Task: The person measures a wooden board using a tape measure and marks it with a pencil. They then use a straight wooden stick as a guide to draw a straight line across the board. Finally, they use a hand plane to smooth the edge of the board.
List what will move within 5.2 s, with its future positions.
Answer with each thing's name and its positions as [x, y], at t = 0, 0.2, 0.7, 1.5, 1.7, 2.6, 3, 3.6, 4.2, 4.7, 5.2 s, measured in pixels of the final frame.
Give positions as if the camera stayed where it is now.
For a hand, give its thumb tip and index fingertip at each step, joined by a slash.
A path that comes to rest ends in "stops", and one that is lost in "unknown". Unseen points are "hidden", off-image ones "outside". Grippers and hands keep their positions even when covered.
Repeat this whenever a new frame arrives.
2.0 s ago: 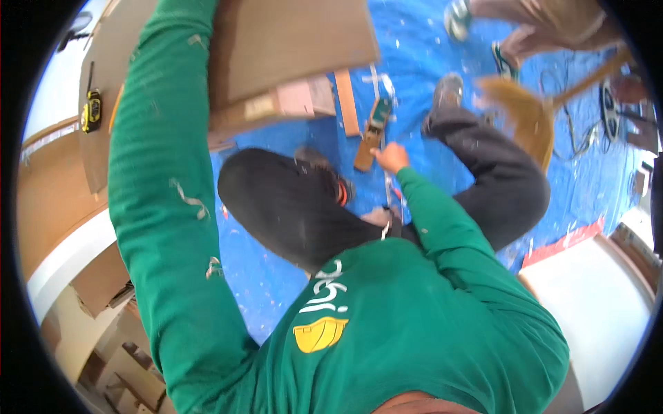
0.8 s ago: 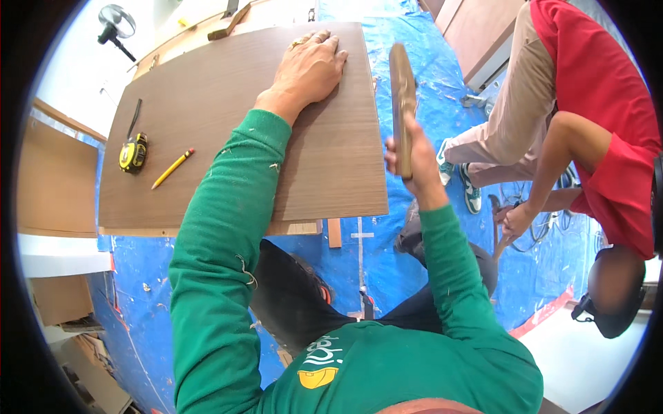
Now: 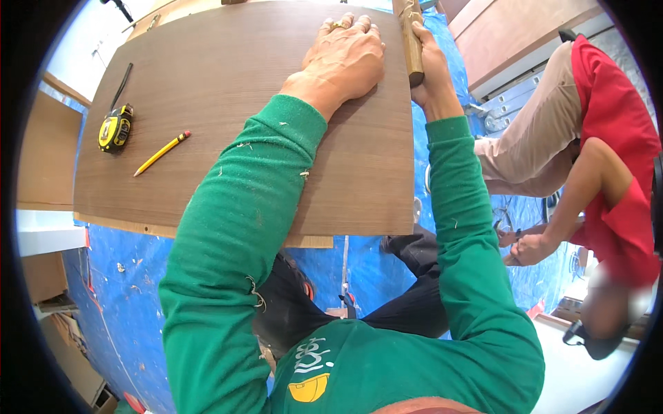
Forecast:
wooden hand plane with green blade: [410, 31] [413, 48] [421, 144] [412, 70] [408, 36] [412, 248] [439, 241] [408, 263] [409, 288] [513, 261] [422, 235]
left hand: [380, 44]/[371, 25] [381, 43]/[371, 24] [374, 37]/[363, 27] [377, 43]/[367, 24] [379, 44]/[369, 25] [370, 39]/[361, 24] [437, 88]/[431, 44] [452, 264]/[444, 228] [421, 302]/[443, 284] [476, 325]/[502, 338] [351, 17]/outside
right hand: [417, 24]/[393, 25] [423, 38]/[395, 37] [432, 156]/[396, 159] [421, 80]/[390, 83] [412, 29]/[386, 37] [416, 293]/[395, 260] [406, 299]/[420, 248] [413, 298]/[423, 278] [429, 303]/[397, 279] [513, 312]/[499, 261] [441, 279]/[429, 225]

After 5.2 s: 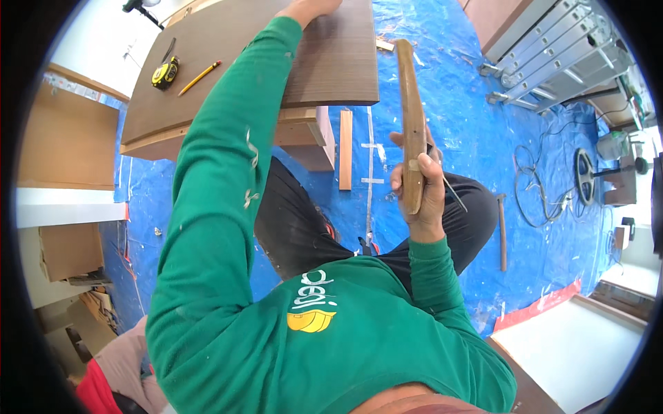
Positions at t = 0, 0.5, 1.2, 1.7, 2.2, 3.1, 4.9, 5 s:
wooden hand plane with green blade: [412, 129] [400, 112] [402, 127] [400, 79] [395, 88] [396, 72] [394, 34] [392, 25]
right hand: [429, 157]/[420, 124] [419, 137]/[400, 115] [417, 142]/[403, 119] [412, 93]/[396, 81] [410, 100]/[397, 83] [413, 87]/[390, 81] [407, 53]/[391, 50] [405, 41]/[389, 39]

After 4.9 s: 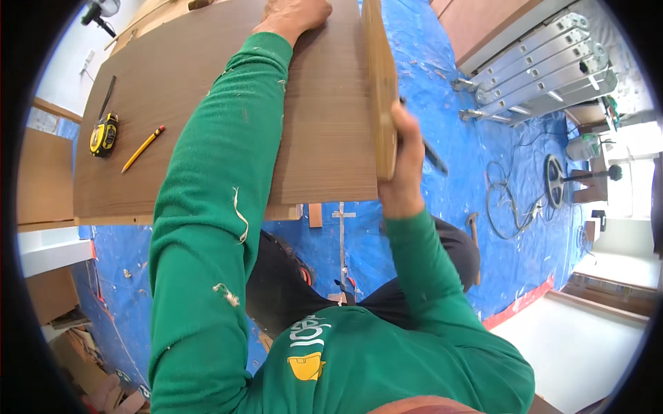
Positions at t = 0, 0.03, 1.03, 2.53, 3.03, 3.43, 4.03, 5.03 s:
wooden hand plane with green blade: [382, 78] [380, 64] [378, 71] [375, 53] [388, 99] [378, 24] [389, 173] [398, 49]
right hand: [400, 109]/[375, 97] [397, 90]/[374, 81] [393, 77]/[369, 69] [393, 65]/[365, 58] [406, 125]/[375, 108] [392, 19]/[375, 19] [411, 207]/[382, 168] [416, 49]/[396, 42]

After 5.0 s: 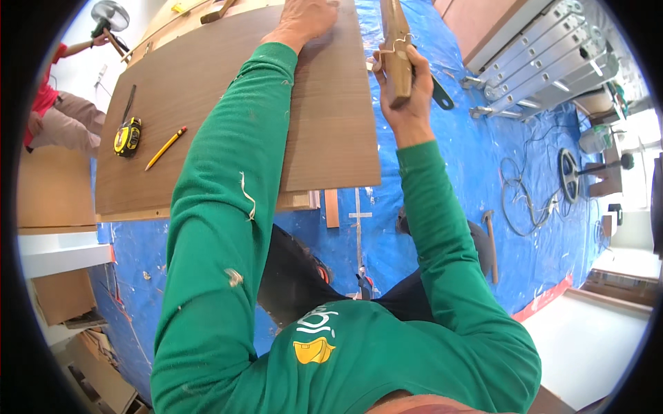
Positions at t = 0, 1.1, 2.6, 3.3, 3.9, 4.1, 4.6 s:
wooden hand plane with green blade: [396, 50] [496, 140] [393, 129] [375, 24] [376, 65] [367, 16] [383, 96]
left hand: [335, 2]/outside [387, 25]/[362, 1] [327, 10]/outside [331, 9]/outside [325, 11]/outside unknown
right hand: [412, 47]/[394, 43] [480, 153]/[470, 144] [396, 148]/[375, 160] [376, 24]/[356, 38] [377, 88]/[373, 86] [363, 24]/[354, 29] [371, 125]/[368, 111]

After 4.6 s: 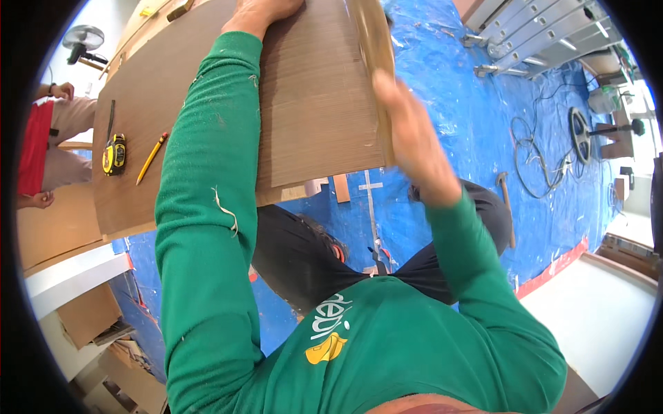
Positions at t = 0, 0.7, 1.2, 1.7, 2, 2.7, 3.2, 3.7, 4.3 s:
wooden hand plane with green blade: [376, 62] outside [380, 81] [440, 167] [431, 184] [402, 145] [362, 17] outside [375, 57]
left hand: outside outside outside [312, 12]/outside [333, 122]/[308, 58] [311, 136]/[306, 77] [319, 148]/[328, 88] [330, 157]/[329, 96] [324, 145]/[330, 90]
right hand: [366, 97]/[362, 80] outside [385, 98]/[368, 110] [443, 200]/[423, 190] [430, 209]/[417, 203] [412, 157]/[391, 162] [369, 25]/[342, 32] outside [380, 68]/[360, 63]

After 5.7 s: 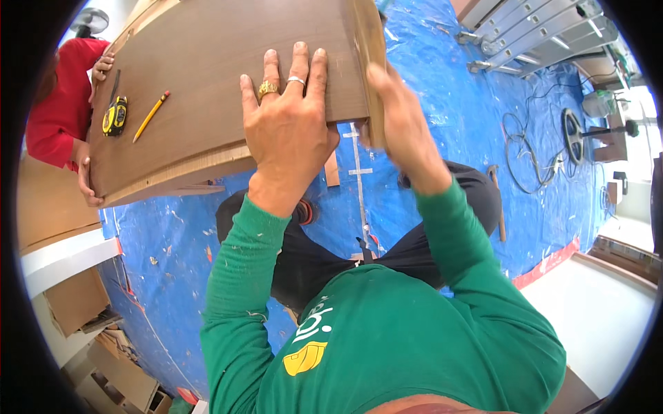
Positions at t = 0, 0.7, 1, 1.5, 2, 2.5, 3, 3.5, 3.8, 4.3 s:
wooden hand plane with green blade: [372, 57] [421, 184] [462, 178] [507, 169] [397, 120] [385, 113] [362, 26] [383, 114] [354, 14] [356, 24]
left hand: [309, 114]/[325, 52] [445, 239]/[423, 149] [465, 218]/[477, 168] [480, 235]/[510, 242] [311, 99]/[313, 48] [321, 92]/[315, 49] [317, 102]/[322, 55] [315, 104]/[324, 52] [310, 114]/[319, 58] [309, 105]/[316, 52]
right hand: [378, 70]/[362, 58] [385, 237]/[394, 205] [423, 223]/[433, 191] [525, 226]/[486, 163] [421, 152]/[399, 104] [416, 139]/[382, 103] [390, 41]/[356, 35] [416, 136]/[379, 101] [376, 14]/[346, 10] [376, 30]/[351, 25]

